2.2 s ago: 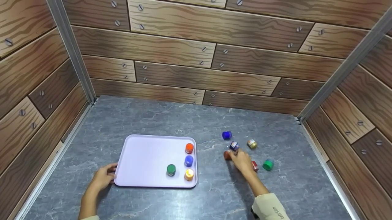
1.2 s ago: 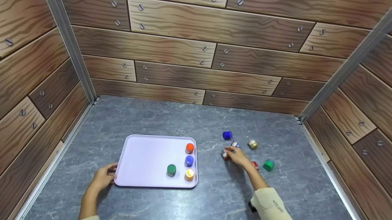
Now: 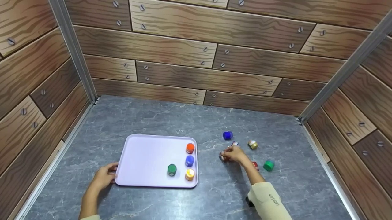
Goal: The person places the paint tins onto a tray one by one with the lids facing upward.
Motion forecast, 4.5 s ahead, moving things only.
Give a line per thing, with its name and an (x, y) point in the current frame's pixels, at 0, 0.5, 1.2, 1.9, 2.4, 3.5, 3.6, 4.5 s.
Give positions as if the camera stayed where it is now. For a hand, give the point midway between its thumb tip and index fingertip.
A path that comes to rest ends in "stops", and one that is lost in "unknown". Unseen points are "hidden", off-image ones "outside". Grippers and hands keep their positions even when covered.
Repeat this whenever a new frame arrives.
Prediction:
brown paint tin: (224, 156) (224, 156) (220, 154) (215, 151) (206, 151) (181, 151) (180, 151) (175, 154)

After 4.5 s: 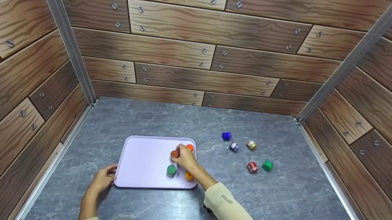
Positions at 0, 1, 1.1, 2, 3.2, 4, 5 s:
green paint tin: (268, 166) (268, 166) (268, 166) hidden (266, 167) (266, 167) (255, 163)
right hand: (181, 157) (206, 143) (212, 141) (258, 150) (273, 165) (273, 165) (259, 160)

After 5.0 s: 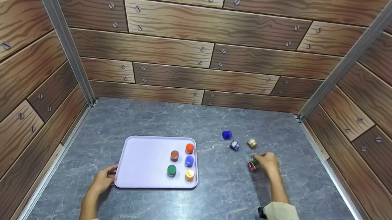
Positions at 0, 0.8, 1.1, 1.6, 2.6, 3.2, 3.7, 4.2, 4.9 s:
green paint tin: (256, 161) (236, 158) (228, 158) (218, 157) (200, 157) (189, 155) (175, 156) (164, 159) (153, 165)
right hand: (259, 159) (241, 156) (233, 155) (223, 154) (205, 154) (193, 154) (181, 155) (170, 158) (160, 166)

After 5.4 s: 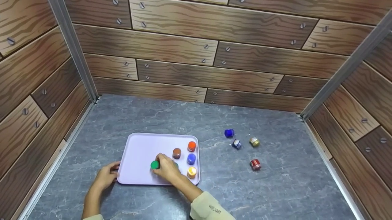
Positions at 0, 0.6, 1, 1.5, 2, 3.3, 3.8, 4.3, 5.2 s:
dark red paint tin: (255, 164) (255, 164) (255, 164) (255, 164) (255, 164) (256, 165) (254, 163) (254, 159) (253, 157)
right hand: (163, 168) (165, 162) (184, 153) (209, 148) (231, 148) (257, 166) (258, 163) (258, 160) (256, 158)

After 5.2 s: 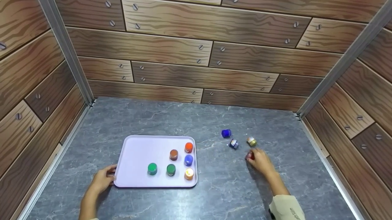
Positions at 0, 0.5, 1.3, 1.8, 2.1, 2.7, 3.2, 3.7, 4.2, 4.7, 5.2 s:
dark red paint tin: (250, 156) (250, 157) (244, 153) (237, 151) (231, 150) (219, 150) (208, 151) (195, 150) (183, 151) (167, 151) (160, 152)
right hand: (253, 158) (254, 158) (247, 155) (240, 153) (234, 152) (222, 152) (212, 152) (200, 152) (188, 153) (173, 153) (167, 154)

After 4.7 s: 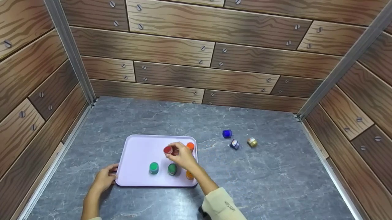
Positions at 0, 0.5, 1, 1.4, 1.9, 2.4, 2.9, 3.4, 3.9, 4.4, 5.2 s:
dark red paint tin: (168, 151) (162, 151) (160, 154) stops
right hand: (174, 153) (168, 153) (167, 156) (166, 157) (166, 155) (180, 147) (208, 142) (233, 145) (242, 147) (241, 146) (236, 147)

